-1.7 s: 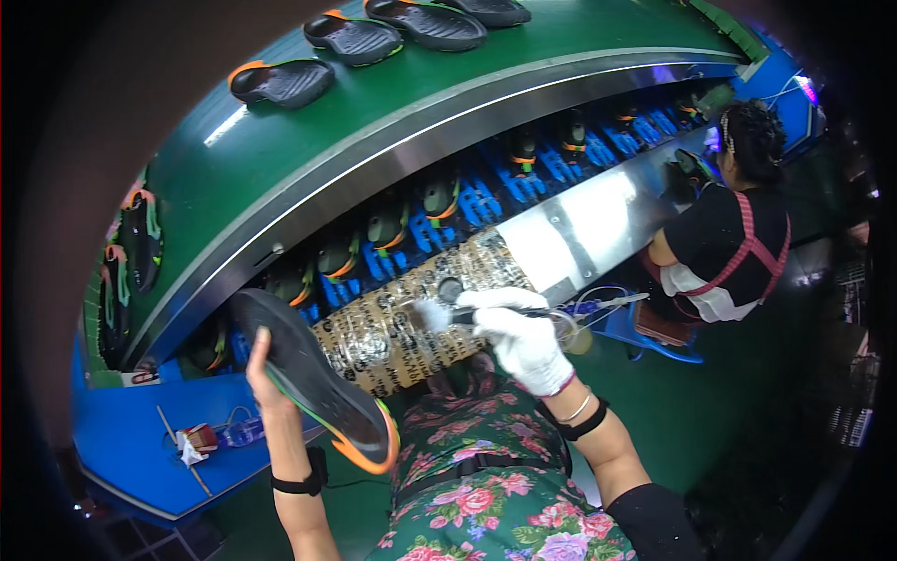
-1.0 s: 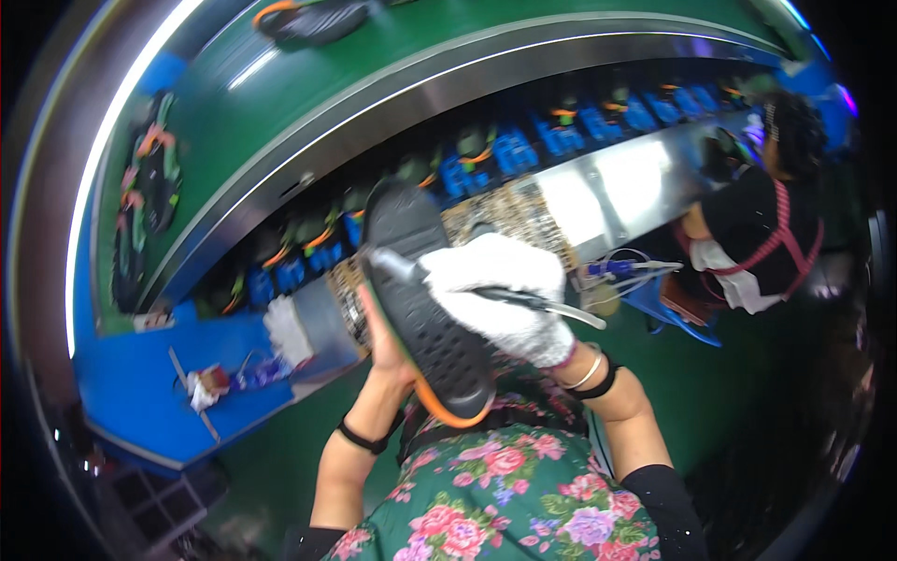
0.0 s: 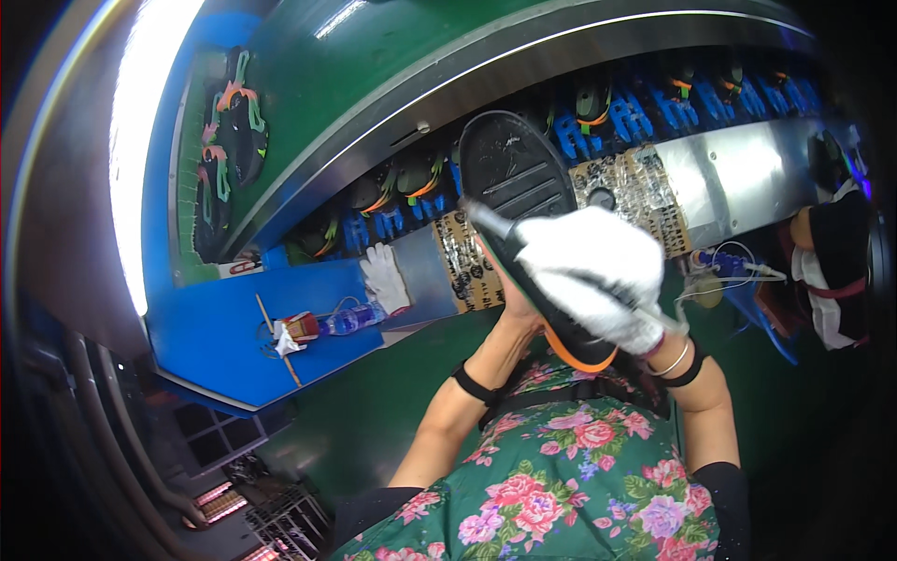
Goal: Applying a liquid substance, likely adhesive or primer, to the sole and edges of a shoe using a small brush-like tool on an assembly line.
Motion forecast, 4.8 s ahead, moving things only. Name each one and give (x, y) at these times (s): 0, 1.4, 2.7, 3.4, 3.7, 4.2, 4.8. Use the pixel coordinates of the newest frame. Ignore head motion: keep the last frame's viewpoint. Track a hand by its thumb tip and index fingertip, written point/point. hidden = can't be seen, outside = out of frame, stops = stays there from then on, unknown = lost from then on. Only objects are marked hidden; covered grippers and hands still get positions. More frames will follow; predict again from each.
small glue brush with feed tube: (510, 231) (537, 272) (549, 314) (543, 313) (563, 302) (543, 351) (543, 327)
black shoe sole with orange and green trim: (530, 231) (495, 222) (471, 201) (482, 203) (483, 206) (500, 223) (556, 231)
left hand: (479, 242)/(546, 211) (425, 231)/(541, 220) (408, 225)/(515, 193) (399, 226)/(522, 188) (416, 215)/(523, 188) (412, 217)/(532, 193) (490, 190)/(574, 209)
right hand: (544, 286)/(520, 265) (562, 322)/(547, 307) (572, 338)/(566, 330) (569, 338)/(566, 330) (584, 332)/(581, 324) (573, 370)/(561, 361) (578, 364)/(556, 361)

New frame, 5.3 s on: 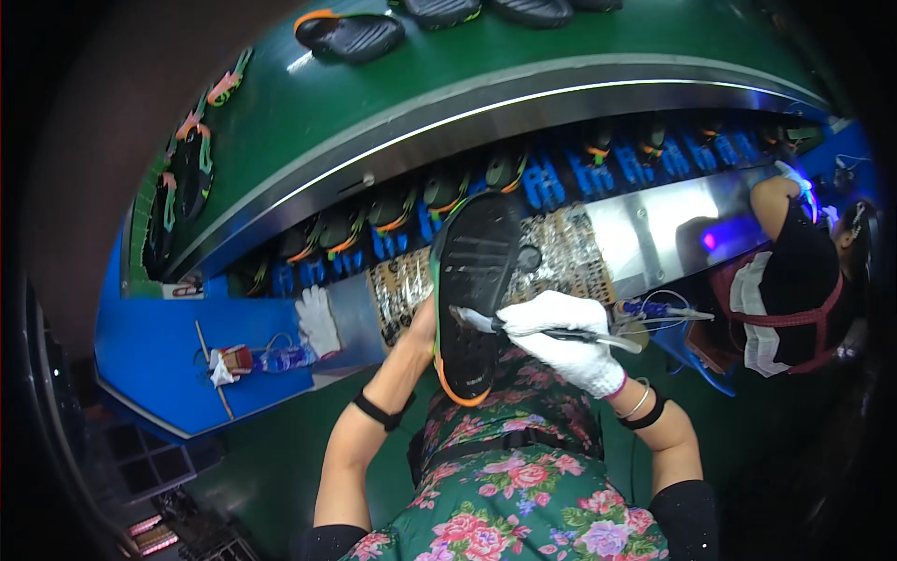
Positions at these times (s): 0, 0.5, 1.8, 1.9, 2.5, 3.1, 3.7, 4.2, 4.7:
small glue brush with feed tube: (499, 325) (499, 316) (485, 257) (483, 261) (489, 285) (465, 338) (464, 362) (476, 339) (474, 365)
black shoe sole with orange and green trim: (471, 295) (474, 288) (468, 278) (468, 276) (447, 268) (432, 256) (431, 253) (448, 256) (501, 252)
left hand: (440, 270)/(483, 275) (410, 298)/(457, 288) (427, 291)/(493, 276) (423, 289)/(493, 273) (405, 277)/(478, 246) (395, 265)/(487, 235) (380, 268)/(465, 226) (386, 271)/(477, 236) (431, 255)/(486, 252)
right hand: (514, 341)/(508, 326) (517, 351)/(509, 341) (504, 313)/(489, 298) (501, 315)/(483, 299) (510, 320)/(503, 303) (493, 361)/(486, 352) (490, 389)/(483, 383) (502, 366)/(490, 357) (500, 403)/(479, 399)

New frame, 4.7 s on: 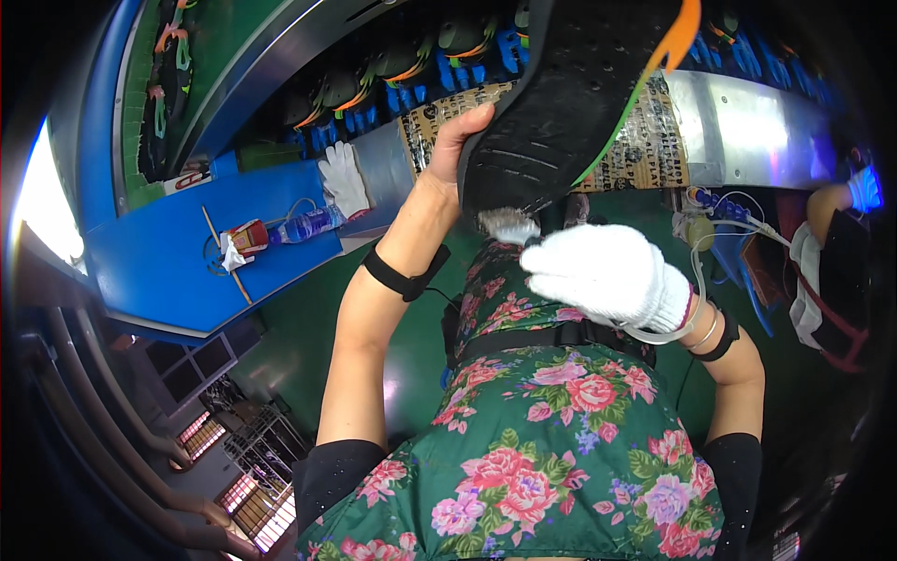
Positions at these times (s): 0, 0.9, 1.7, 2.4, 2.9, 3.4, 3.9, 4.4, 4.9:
small glue brush with feed tube: (528, 236) (589, 151) (568, 187) (619, 161) (547, 161) (467, 195) (405, 85) (448, 83) (451, 119)
black shoe sole with orange and green trim: (568, 98) (445, 118) hidden hidden hidden hidden hidden hidden hidden
black shoe sole with orange and green trim: hidden hidden hidden outside (485, 185) (528, 177) (468, 152) (495, 154) (490, 134)
left hand: (475, 91)/(546, 98) (366, 171)/(485, 114) (181, 73)/(197, 25) (264, 20)/(257, 18) (389, 96)/(415, 97) (467, 157)/(550, 151) (383, 157)/(484, 102) (417, 164)/(503, 116) (435, 167)/(515, 131)
right hand: (556, 289)/(533, 282) (616, 169)/(617, 153) (588, 191)/(585, 173) (641, 163)/(635, 144) (550, 164)/(538, 73) (505, 220)/(474, 148) (461, 127)/(429, 109) (485, 165)/(448, 118) (488, 212)/(456, 181)

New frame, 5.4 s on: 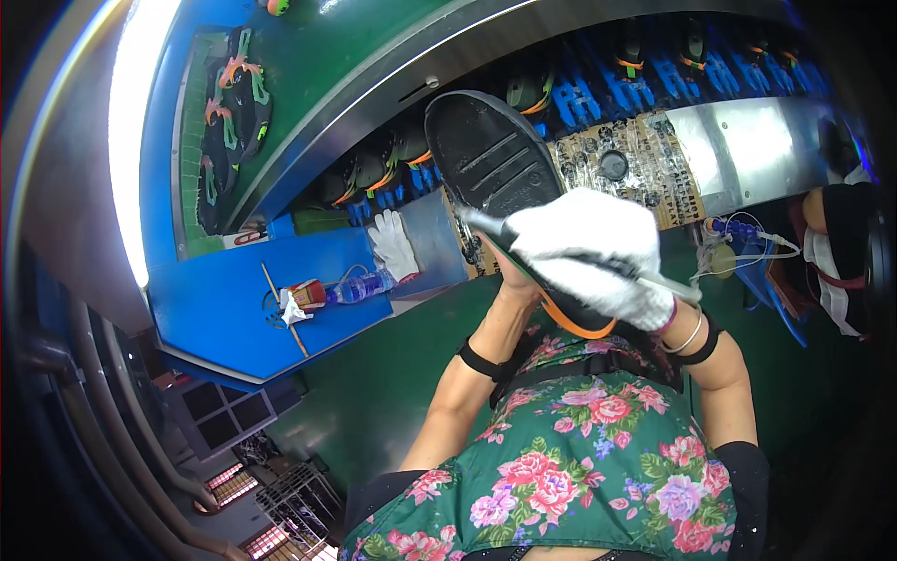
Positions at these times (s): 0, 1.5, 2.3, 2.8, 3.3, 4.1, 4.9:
small glue brush with feed tube: (503, 230) (541, 266) (558, 272) (563, 270) (569, 266) (553, 306) (581, 208)
black shoe sole with orange and green trim: (512, 203) (482, 179) (465, 159) (484, 160) (491, 161) (565, 184) (562, 199)
left hand: (473, 225)/(545, 193) (402, 203)/(525, 165) (382, 200)/(507, 135) (399, 194)/(521, 141) (403, 186)/(533, 146) (499, 143)/(577, 156) (551, 207)/(577, 196)
right hand: (548, 266)/(527, 237) (571, 312)/(555, 302) (583, 301)/(579, 291) (587, 303)/(580, 288) (593, 300)/(588, 291) (585, 333)/(568, 327) (607, 229)/(597, 223)

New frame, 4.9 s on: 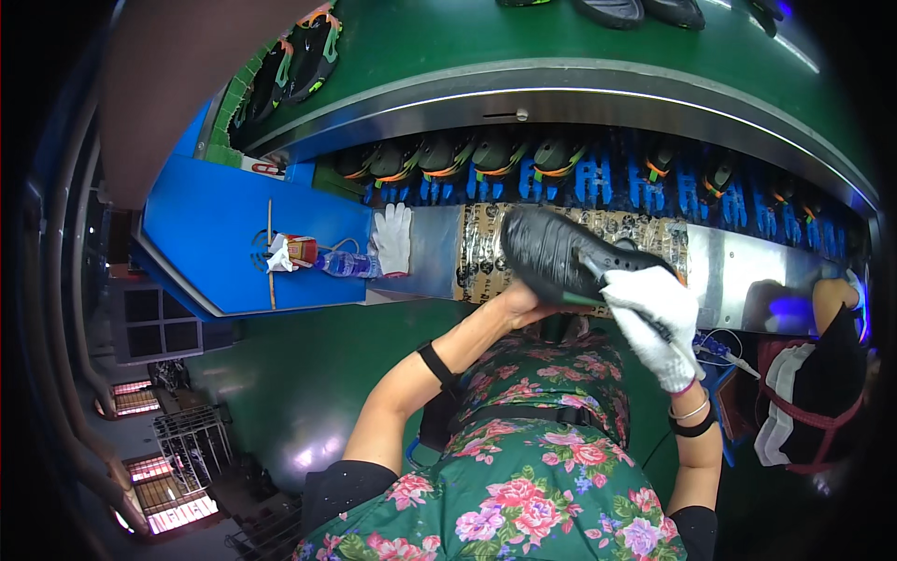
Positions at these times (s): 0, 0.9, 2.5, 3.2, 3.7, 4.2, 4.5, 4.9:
small glue brush with feed tube: (603, 276) (621, 214) (572, 271) (556, 325) (576, 302) (552, 334) (552, 347) (574, 271)
black shoe sole with orange and green trim: (577, 261) (595, 264) (558, 200) (546, 200) (585, 218) (612, 235) (583, 219) (555, 248)
left hand: (566, 264)/(590, 264) (554, 272)/(607, 270) (539, 204)/(604, 186) (502, 193)/(592, 186) (527, 194)/(610, 219) (549, 203)/(587, 221) (532, 194)/(598, 220) (501, 241)/(566, 246)
right hand: (616, 302)/(612, 294) (618, 282)/(606, 254) (579, 324)/(572, 310) (575, 354)/(572, 345) (586, 341)/(583, 332) (573, 369)/(559, 358) (569, 359)/(566, 346) (602, 287)/(598, 275)

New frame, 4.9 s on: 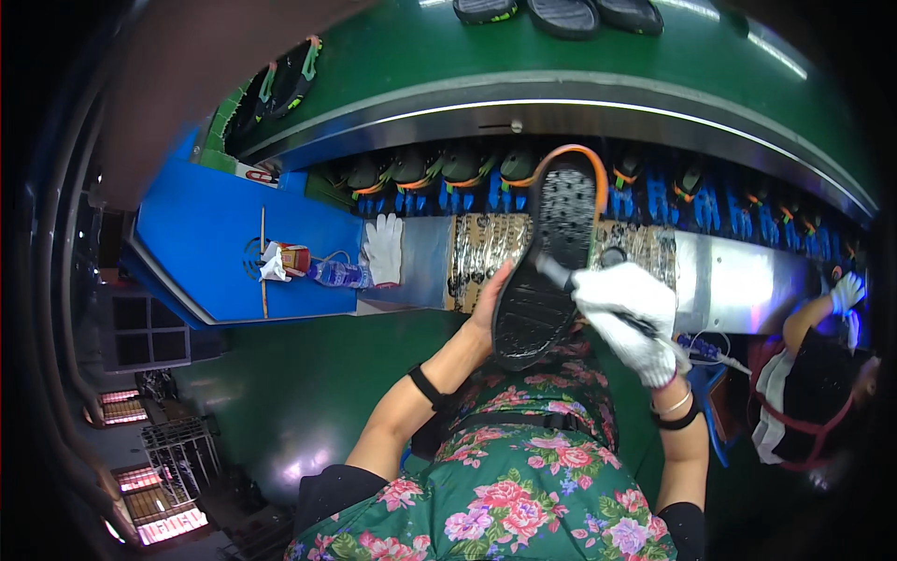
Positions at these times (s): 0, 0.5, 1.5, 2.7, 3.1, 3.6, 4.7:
small glue brush with feed tube: (569, 282) (577, 284) (639, 293) (554, 263) (544, 269) (569, 261) (546, 315)
black shoe sole with orange and green trim: hidden hidden (433, 244) (560, 286) (550, 274) (536, 275) (528, 235)
left hand: (496, 253)/(559, 258) (287, 100)/(334, 62) (336, 190)/(347, 177) (495, 262)/(574, 260) (492, 256)/(561, 255) (484, 249)/(552, 244) (456, 214)/(560, 221)
right hand: (597, 296)/(594, 285) (593, 298)/(595, 281) (656, 302)/(658, 287) (571, 302)/(568, 280) (560, 323)/(550, 289) (571, 321)/(567, 289) (558, 357)/(551, 343)

